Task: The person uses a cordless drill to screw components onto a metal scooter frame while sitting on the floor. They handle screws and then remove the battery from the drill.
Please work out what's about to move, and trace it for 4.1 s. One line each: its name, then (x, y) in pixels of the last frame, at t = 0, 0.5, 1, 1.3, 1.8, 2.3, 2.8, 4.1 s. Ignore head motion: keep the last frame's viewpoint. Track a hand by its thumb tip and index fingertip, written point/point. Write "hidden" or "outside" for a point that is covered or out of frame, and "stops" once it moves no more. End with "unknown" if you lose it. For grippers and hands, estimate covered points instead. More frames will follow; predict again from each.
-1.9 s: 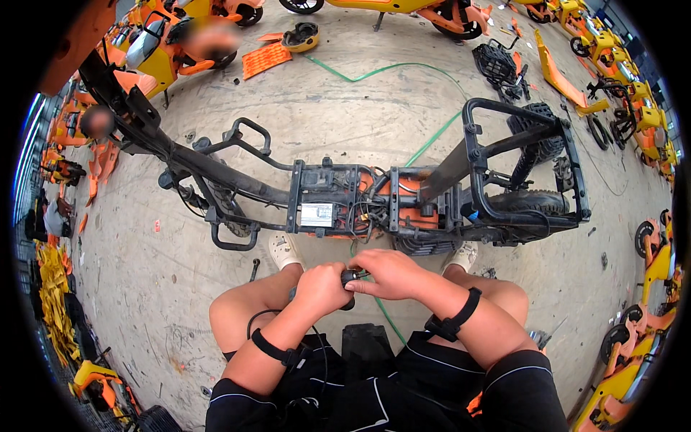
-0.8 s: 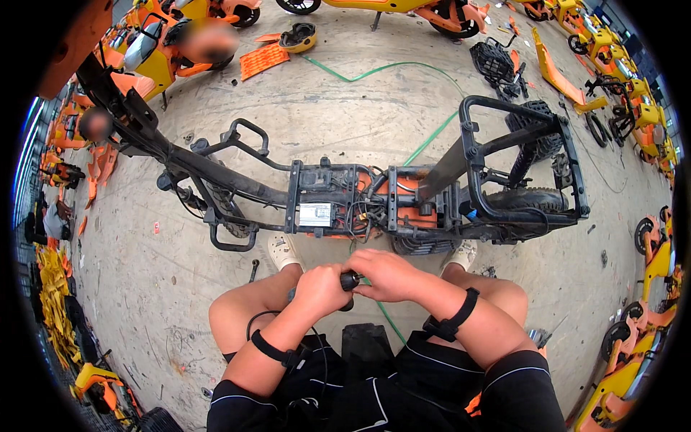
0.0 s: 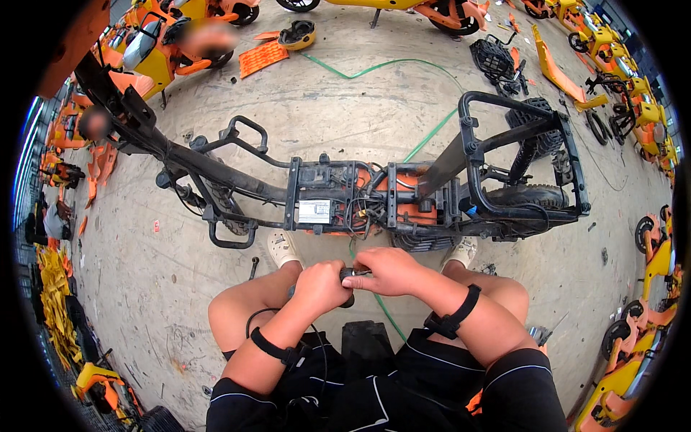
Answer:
left hand: (349, 287)/(339, 276) (349, 286)/(339, 276) (349, 285)/(339, 276) (351, 284)/(339, 277) (350, 285)/(338, 278) (350, 285)/(338, 279) (350, 290)/(336, 283) (355, 306)/(351, 296)
right hand: (352, 287)/(362, 271) (350, 286)/(362, 273) (349, 285)/(359, 268) (352, 287)/(359, 270) (350, 289)/(365, 275) (351, 290)/(362, 275) (348, 293)/(357, 277) (362, 317)/(370, 316)

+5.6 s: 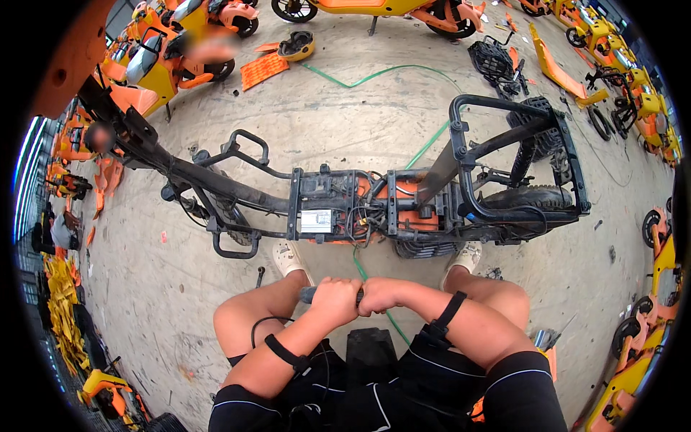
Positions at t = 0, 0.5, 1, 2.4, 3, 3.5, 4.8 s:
blue and black cordless drill: (334, 298) (339, 301) (332, 294) (331, 293) (337, 283) (334, 276) (337, 259)
small metal screwdriver bit: hidden hidden hidden hidden (371, 273) (353, 263) hidden
left hand: (362, 309)/(355, 291) (366, 314)/(360, 301) (357, 300)/(352, 295) (357, 292)/(351, 289) (364, 286)/(351, 279) (355, 276)/(343, 268) (339, 274)/(323, 270)
right hand: (365, 316)/(371, 312) (372, 319)/(379, 315) (375, 306)/(377, 302) (368, 290)/(373, 287) (367, 285)/(369, 267) (355, 266)/(354, 258) (376, 212)/(383, 209)

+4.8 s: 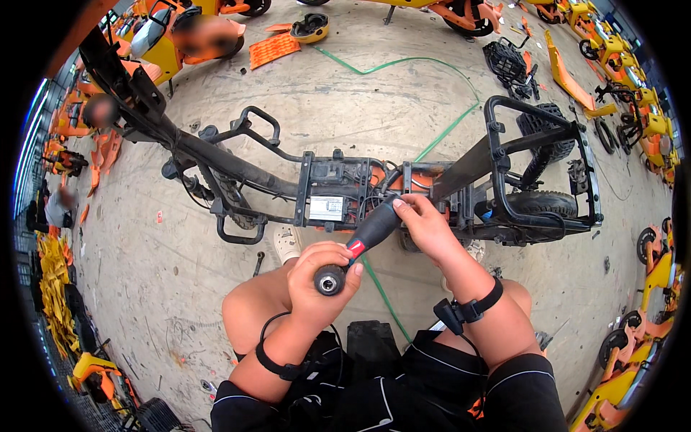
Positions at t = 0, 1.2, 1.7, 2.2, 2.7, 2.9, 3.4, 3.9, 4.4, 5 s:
blue and black cordless drill: (354, 251) (371, 248) (390, 251) (383, 244) (351, 253) (355, 252) (372, 243) (390, 246) (394, 248) (360, 253)
left hand: (360, 267)/(344, 262) (376, 259)/(365, 251) (396, 262)/(385, 254) (392, 257)/(382, 251) (355, 267)/(344, 262) (358, 268)/(347, 261) (374, 257)/(365, 248) (394, 259)/(386, 248) (398, 259)/(391, 252) (361, 263)/(352, 258)
right hand: (396, 203)/(400, 201) (407, 214)/(405, 223) (417, 220)/(413, 227) (404, 209)/(408, 216) (369, 217)/(382, 220) (372, 217)/(385, 221) (391, 213)/(401, 220) (405, 221)/(414, 227) (409, 222)/(421, 227) (378, 225)/(398, 225)

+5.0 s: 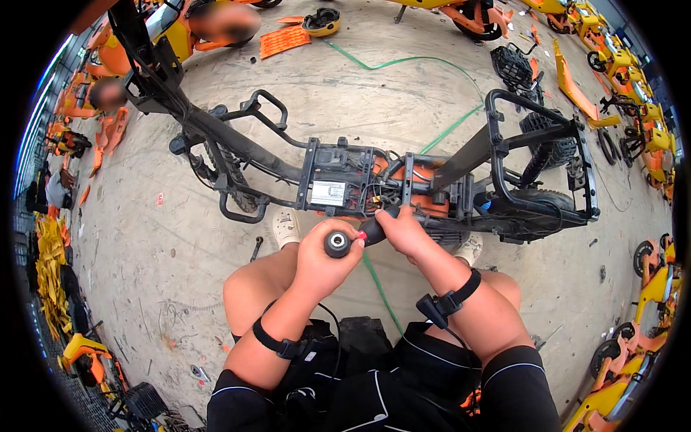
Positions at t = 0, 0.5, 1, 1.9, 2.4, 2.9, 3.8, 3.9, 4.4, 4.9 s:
blue and black cordless drill: (360, 235) (367, 233) (385, 237) (352, 239) (353, 248) (349, 244) (358, 238) (362, 238) (386, 240) (385, 240)
left hand: (360, 243)/(352, 237) (366, 243)/(359, 236) (386, 247)/(380, 239) (349, 239)/(340, 235) (352, 256)/(344, 251) (347, 250)/(339, 246) (356, 243)/(348, 239) (360, 243)/(353, 237) (385, 245)/(380, 238) (385, 244)/(379, 237)
right hand: (379, 211)/(397, 214) (386, 211)/(406, 214) (401, 216)/(418, 220) (377, 221)/(399, 218) (375, 229)/(395, 227) (373, 224)/(394, 221) (380, 220)/(400, 218) (384, 220)/(404, 219) (407, 227)/(424, 227) (409, 224)/(426, 223)

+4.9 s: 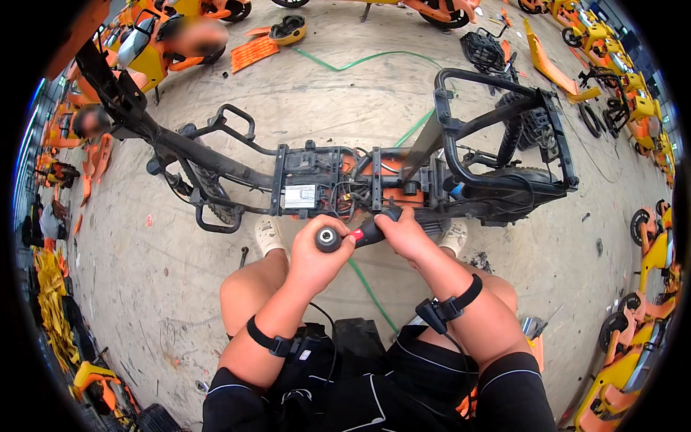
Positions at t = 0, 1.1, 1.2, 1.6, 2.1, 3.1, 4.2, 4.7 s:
blue and black cordless drill: (355, 235) (319, 239) (318, 240) (311, 237) (311, 238) (321, 242) (325, 250) (325, 251)
small metal screwdriver bit: hidden (361, 204) (352, 210) (375, 187) (376, 178) hidden (334, 215) (327, 238)
left hand: (351, 239)/(344, 233) (327, 250)/(316, 246) (327, 251)/(315, 247) (319, 251)/(306, 250) (318, 251)/(305, 249) (320, 250)/(309, 246) (331, 256)/(323, 251) (334, 258)/(323, 247)
right hand: (379, 218)/(400, 215) (358, 201)/(345, 187) (352, 192)/(340, 184) (377, 163)/(365, 165) (378, 165)/(373, 166) (346, 199)/(348, 197) (334, 214)/(325, 215) (324, 254)/(318, 245)

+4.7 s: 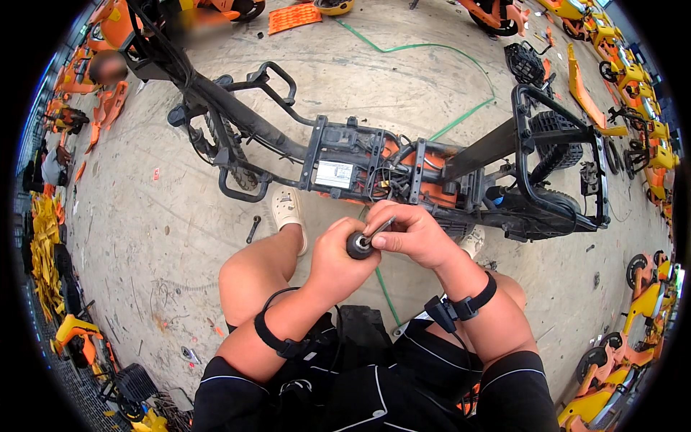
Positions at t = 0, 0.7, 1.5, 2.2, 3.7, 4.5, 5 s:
blue and black cordless drill: (369, 241) (370, 243) (374, 244) (375, 241) (306, 220) (321, 226) (330, 224)
small metal screwdriver bit: (380, 229) (377, 235) (380, 241) (383, 232) (416, 181) (415, 201) hidden
left hand: (378, 249)/(368, 236) (380, 249)/(370, 239) (383, 253)/(377, 240) (382, 247)/(373, 237) (267, 229)/(247, 217) (265, 212)/(258, 200) (282, 209)/(274, 195)
right hand: (375, 245)/(368, 234) (369, 249)/(366, 236) (370, 253)/(365, 235) (378, 237)/(378, 226) (409, 183)/(398, 179) (409, 207)/(395, 189) (416, 186)/(392, 184)

